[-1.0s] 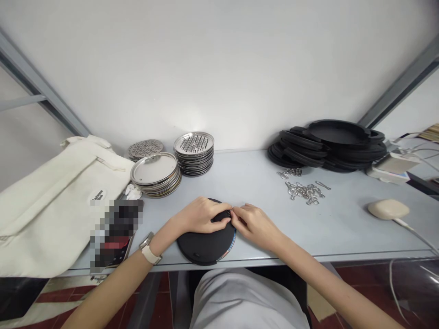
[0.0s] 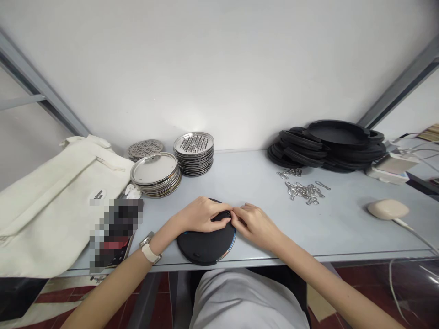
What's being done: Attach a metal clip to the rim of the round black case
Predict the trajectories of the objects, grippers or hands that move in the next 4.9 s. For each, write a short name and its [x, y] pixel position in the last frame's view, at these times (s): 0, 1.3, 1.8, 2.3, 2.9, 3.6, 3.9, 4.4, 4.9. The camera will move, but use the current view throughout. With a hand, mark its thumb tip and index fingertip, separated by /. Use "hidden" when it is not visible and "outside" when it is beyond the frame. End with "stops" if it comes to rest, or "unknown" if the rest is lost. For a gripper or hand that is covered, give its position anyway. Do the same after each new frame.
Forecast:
left hand: [225, 219]/[231, 215] [226, 221]/[229, 214] [226, 220]/[228, 211] [226, 220]/[228, 212] [222, 224]/[214, 220] stops

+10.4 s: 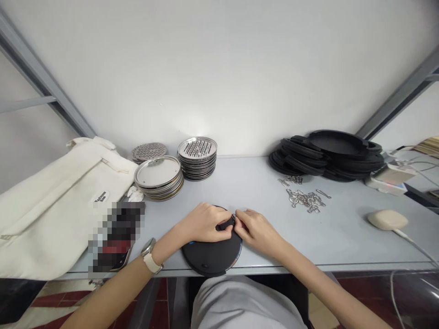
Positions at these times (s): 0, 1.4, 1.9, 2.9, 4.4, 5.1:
round black case: [212, 240] [212, 240] [211, 240] [211, 242] [216, 230] [215, 230]
small metal clip: [234, 217] [234, 217] [234, 218] [235, 218] [240, 208] [238, 211]
left hand: [228, 228]/[220, 227] [228, 227]/[221, 227] [228, 227]/[221, 227] [227, 229]/[219, 228] [235, 199]/[230, 204] [232, 197]/[227, 203]
right hand: [237, 220]/[242, 228] [237, 220]/[245, 229] [238, 220]/[244, 230] [237, 221]/[244, 231] [243, 214]/[248, 225] [241, 214]/[242, 224]

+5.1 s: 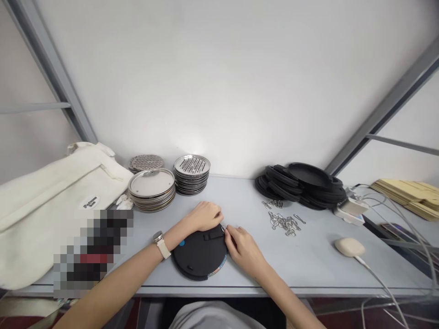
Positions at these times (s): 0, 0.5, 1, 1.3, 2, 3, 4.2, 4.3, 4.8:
left hand: [220, 214]/[214, 220] [220, 215]/[216, 220] [220, 215]/[214, 221] [219, 214]/[214, 219] [219, 214]/[213, 219] [218, 237]/[214, 228] [220, 236]/[218, 232] stops

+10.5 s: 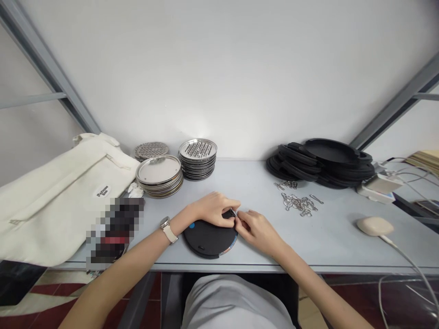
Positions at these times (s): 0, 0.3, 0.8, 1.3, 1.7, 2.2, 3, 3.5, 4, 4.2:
right hand: [237, 219]/[244, 230] [237, 218]/[244, 229] [238, 218]/[244, 228] [238, 218]/[244, 228] [238, 218]/[243, 226] [238, 217]/[242, 227] [237, 216]/[240, 227] [238, 217]/[240, 223] [238, 217]/[238, 215] [240, 216]/[241, 220]

